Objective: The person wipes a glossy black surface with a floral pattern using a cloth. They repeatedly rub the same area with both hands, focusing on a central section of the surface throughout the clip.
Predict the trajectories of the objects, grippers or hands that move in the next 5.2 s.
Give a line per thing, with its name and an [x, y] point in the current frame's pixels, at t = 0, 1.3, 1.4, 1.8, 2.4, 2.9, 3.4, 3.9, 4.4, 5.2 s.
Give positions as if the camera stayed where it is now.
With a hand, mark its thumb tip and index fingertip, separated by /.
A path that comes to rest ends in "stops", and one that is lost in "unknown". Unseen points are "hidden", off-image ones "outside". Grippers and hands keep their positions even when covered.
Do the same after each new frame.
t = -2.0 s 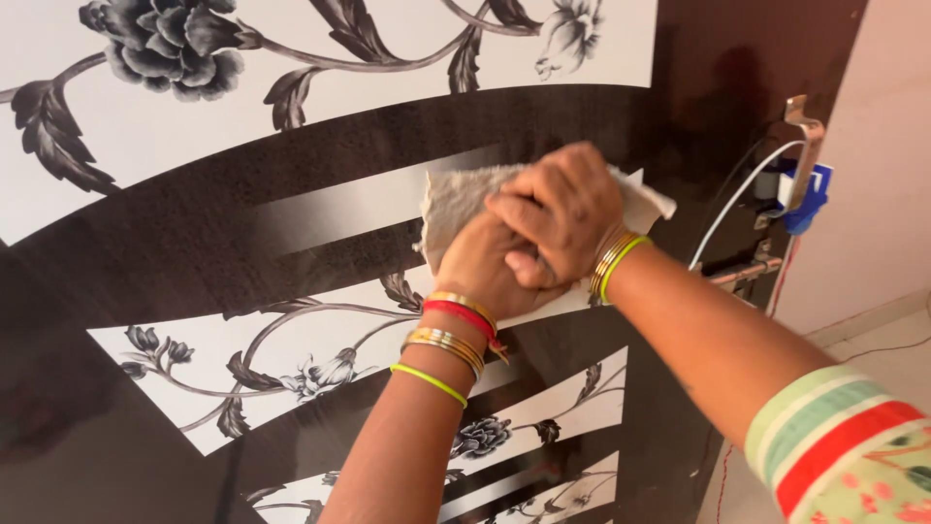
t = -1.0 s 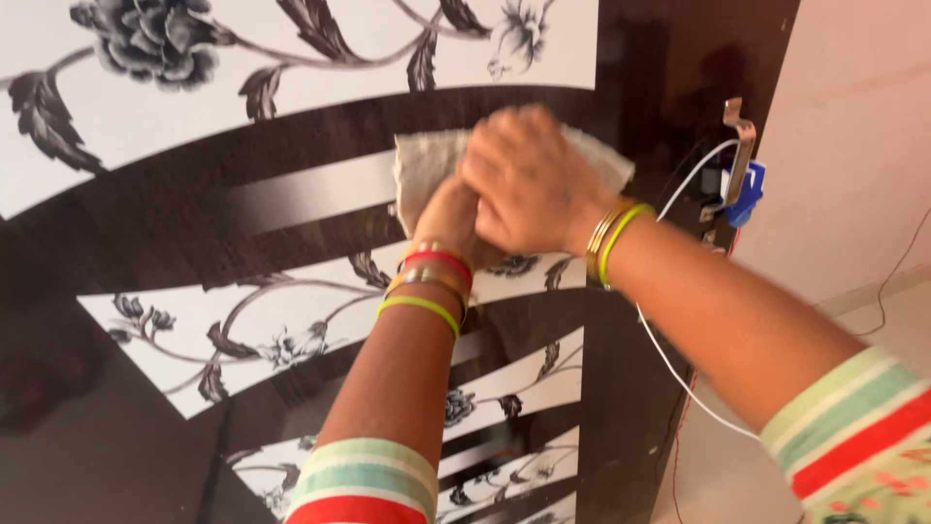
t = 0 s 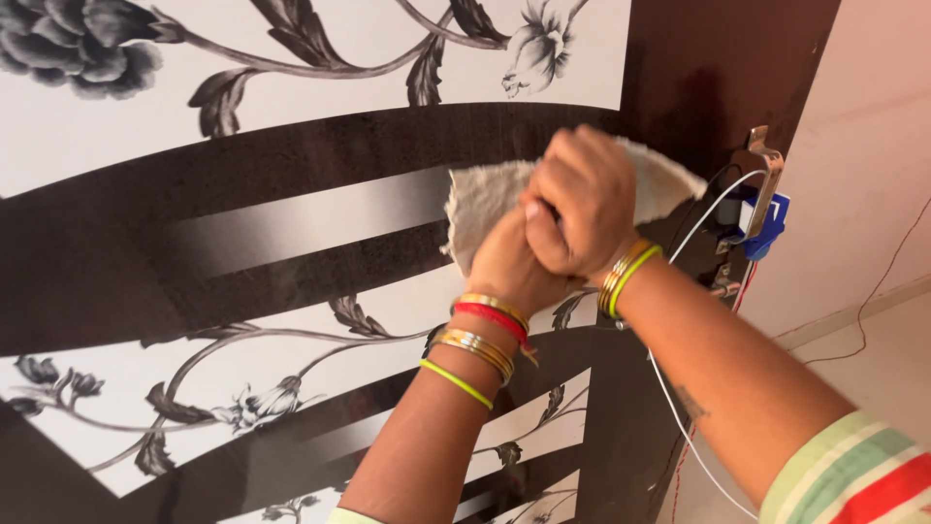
beige cleaning cloth: [545, 204] [379, 66] [384, 98] [383, 215] [394, 382] [286, 167] [301, 248] [369, 435] [280, 230] [260, 297]
left hand: [582, 266]/[570, 217] [454, 179]/[420, 96] [453, 209]/[420, 131] [446, 317]/[414, 243] [447, 440]/[419, 417] [374, 263]/[321, 209] [385, 344]/[339, 288] [417, 488]/[388, 460] [353, 295]/[298, 302] [347, 395]/[307, 318]
right hand: [523, 204]/[547, 202] [286, 62]/[330, 41] [276, 92]/[334, 76] [309, 223]/[344, 211] [341, 430]/[352, 400] [247, 189]/[242, 145] [229, 269]/[236, 242] [340, 467]/[313, 447] [258, 254]/[198, 212] [245, 315]/[197, 280]

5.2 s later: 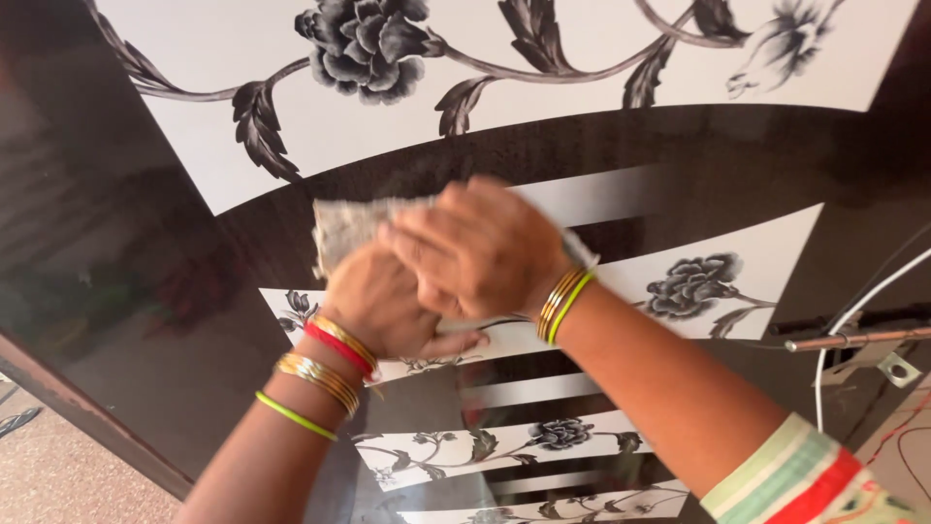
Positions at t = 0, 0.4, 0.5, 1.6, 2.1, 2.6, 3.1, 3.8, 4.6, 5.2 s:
beige cleaning cloth: [429, 245] [477, 367] [481, 366] [706, 163] [661, 250] [645, 353] [690, 36] [702, 114] [642, 241] [587, 40]
left hand: [482, 340]/[455, 267] [499, 429]/[476, 399] [494, 416]/[465, 396] [655, 198]/[714, 140] [607, 303]/[653, 266] [597, 385]/[631, 357] [672, 137]/[657, 111] [698, 144]/[644, 142] [598, 264]/[587, 262] [545, 50]/[521, 55]
right hand: [423, 260]/[393, 225] [461, 405]/[431, 368] [462, 406]/[433, 365] [752, 89]/[778, 88] [683, 216]/[708, 225] [630, 327]/[648, 325] [745, 8]/[775, 22] [776, 34]/[831, 72] [647, 279]/[685, 277] [636, 58]/[626, 42]

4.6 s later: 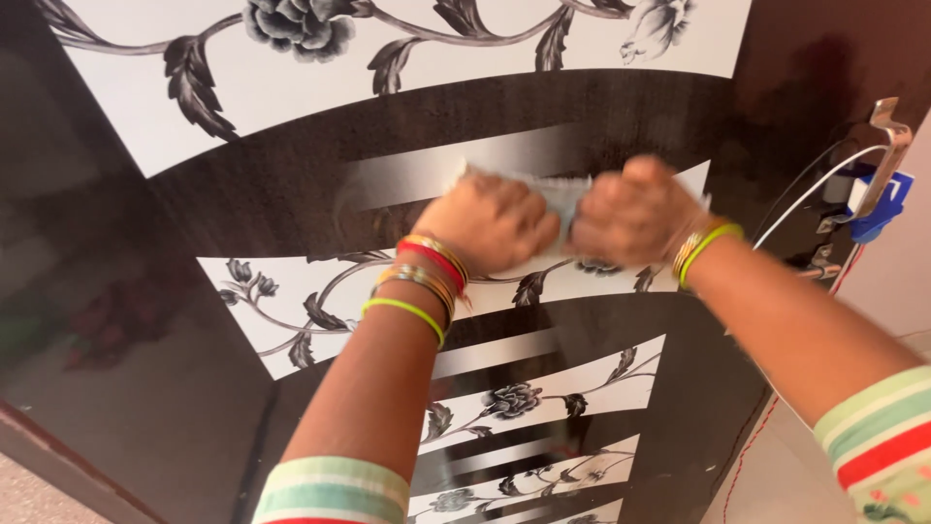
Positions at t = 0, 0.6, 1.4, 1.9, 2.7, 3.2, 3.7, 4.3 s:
beige cleaning cloth: [564, 207] [509, 50] [495, 271] [468, 241] [468, 165] [484, 259] [484, 271] [485, 171]
left hand: [532, 226]/[524, 225] [479, 57]/[462, 60] [464, 288]/[460, 289] [446, 273]/[435, 272] [534, 235]/[568, 176] [547, 313]/[569, 262] [516, 313]/[566, 281] [539, 239]/[588, 188]
right hand: [572, 240]/[599, 234] [545, 64]/[536, 52] [499, 279]/[511, 274] [498, 260]/[486, 268] [487, 229]/[467, 161] [498, 302]/[494, 250] [514, 301]/[542, 310] [503, 254]/[480, 161]

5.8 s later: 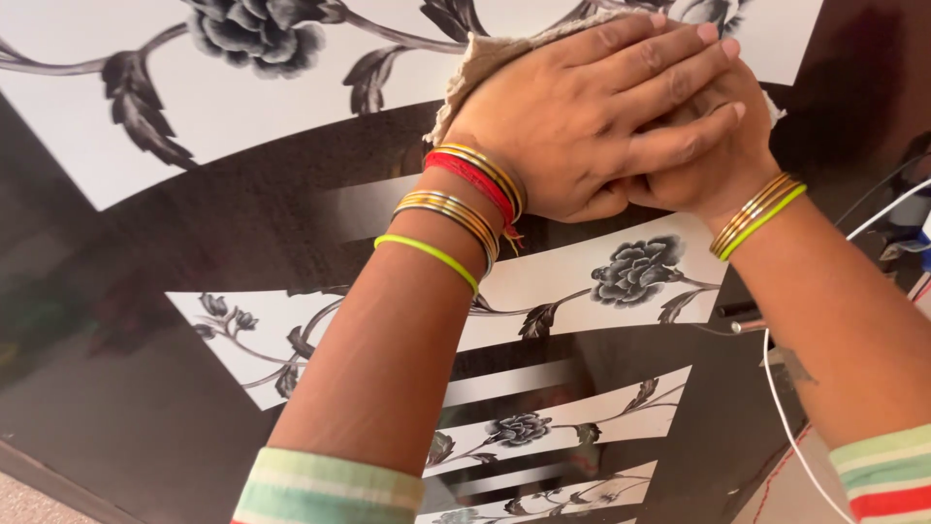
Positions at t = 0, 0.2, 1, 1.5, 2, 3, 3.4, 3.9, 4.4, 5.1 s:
beige cleaning cloth: [596, 90] [596, 139] [584, 290] [628, 80] [642, 175] [509, 134] [523, 190] [549, 338] [512, 120] [484, 282]
left hand: [639, 179]/[729, 114] [643, 211]/[713, 137] [590, 346]/[652, 301] [673, 138]/[746, 68] [693, 253]/[733, 188] [553, 193]/[555, 145] [590, 263]/[585, 191] [555, 416]/[593, 372] [538, 239]/[570, 117] [505, 354]/[456, 269]
right hand: [597, 143]/[619, 61] [593, 176]/[625, 98] [605, 320]/[605, 307] [635, 120]/[640, 50] [647, 212]/[675, 138] [532, 178]/[530, 150] [526, 215]/[543, 157] [554, 384]/[536, 342] [539, 175]/[515, 108] [542, 286]/[516, 260]

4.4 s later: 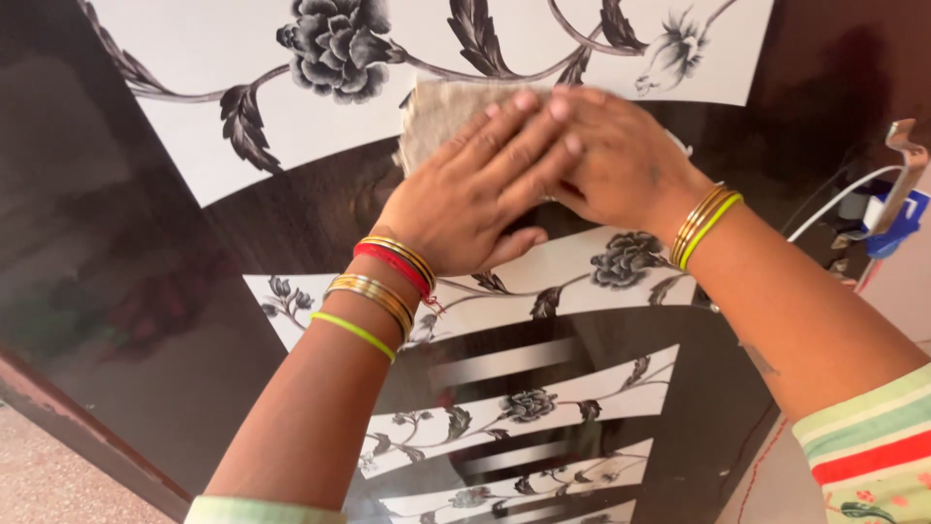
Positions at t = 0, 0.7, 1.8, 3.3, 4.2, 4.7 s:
beige cleaning cloth: [524, 138] [498, 268] [590, 318] [540, 321] [509, 298] [437, 324]
left hand: [542, 230]/[567, 137] [514, 325]/[475, 258] [608, 360]/[579, 304] [560, 360]/[519, 314] [508, 346]/[467, 302] [448, 358]/[401, 324]
right hand: [544, 182]/[526, 129] [546, 272]/[524, 251] [593, 352]/[599, 293] [564, 373]/[545, 309] [506, 347]/[507, 285] [454, 360]/[443, 309]

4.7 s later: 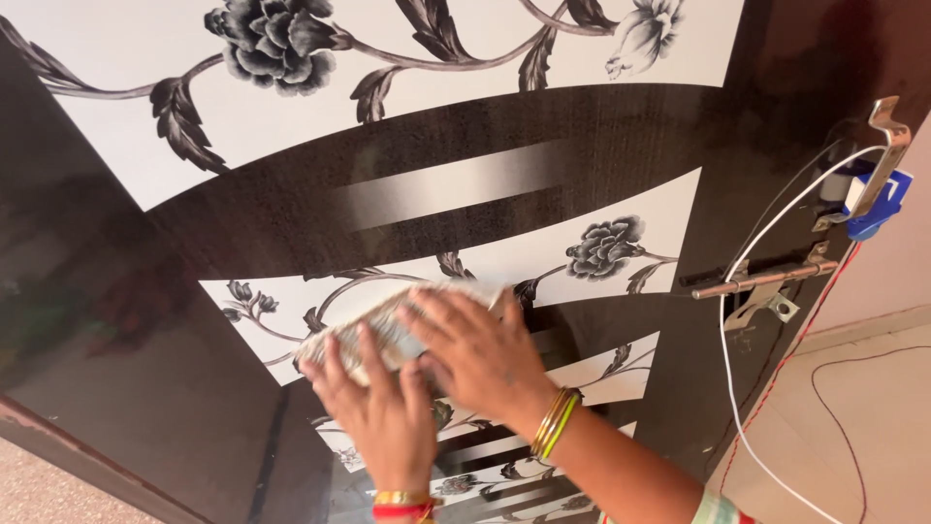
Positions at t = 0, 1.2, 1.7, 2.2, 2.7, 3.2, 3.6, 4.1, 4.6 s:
beige cleaning cloth: [400, 327] [552, 252] [416, 345] [437, 317] [592, 231] [582, 326] [507, 115] [504, 300] [497, 323]
left hand: [412, 364]/[361, 330] [545, 302]/[519, 248] [428, 387]/[376, 361] [476, 348]/[403, 312] [619, 285]/[593, 215] [587, 377]/[578, 318] [514, 177]/[503, 98] [509, 348]/[499, 289] [493, 368]/[488, 315]
right hand: [419, 365]/[405, 312] [551, 287]/[571, 226] [427, 358]/[391, 343] [460, 347]/[430, 309] [585, 266]/[617, 204] [575, 365]/[594, 306] [503, 184]/[523, 93] [497, 345]/[513, 287] [494, 368]/[499, 307]

